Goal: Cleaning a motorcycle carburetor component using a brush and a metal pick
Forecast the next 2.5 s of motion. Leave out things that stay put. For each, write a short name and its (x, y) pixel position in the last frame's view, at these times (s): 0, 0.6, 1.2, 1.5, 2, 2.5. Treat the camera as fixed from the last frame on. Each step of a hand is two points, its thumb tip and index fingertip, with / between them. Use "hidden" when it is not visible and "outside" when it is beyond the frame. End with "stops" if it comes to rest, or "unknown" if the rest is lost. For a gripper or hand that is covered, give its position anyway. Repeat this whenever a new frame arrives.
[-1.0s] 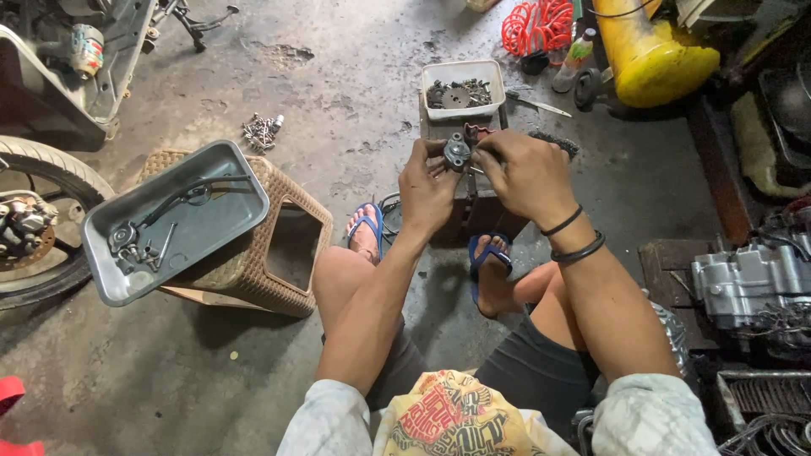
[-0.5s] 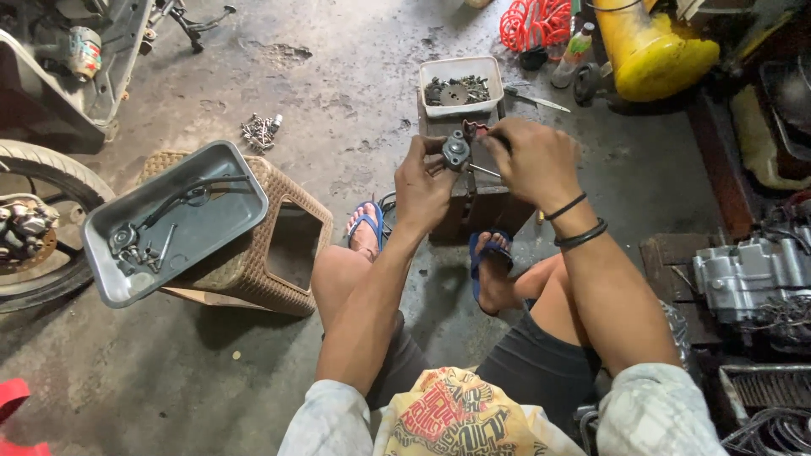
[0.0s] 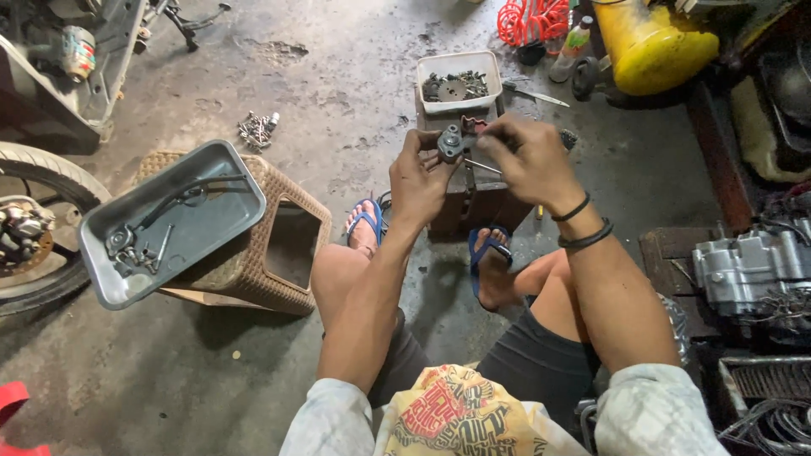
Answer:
small grey metal flanged carburetor component: (450, 143) (449, 143) (457, 148) (457, 145) (461, 147) (445, 119)
thin metal pick: (484, 127) (487, 122) (486, 128) (485, 131) (482, 136) (519, 115)
left hand: (464, 154)/(441, 134) (462, 156)/(438, 136) (466, 162)/(454, 135) (465, 161)/(453, 133) (470, 161)/(456, 136) (457, 132)/(443, 106)
right hand: (484, 140)/(481, 138) (498, 130)/(495, 128) (496, 137)/(495, 133) (499, 138)/(497, 135) (491, 144)/(492, 138) (505, 125)/(516, 118)

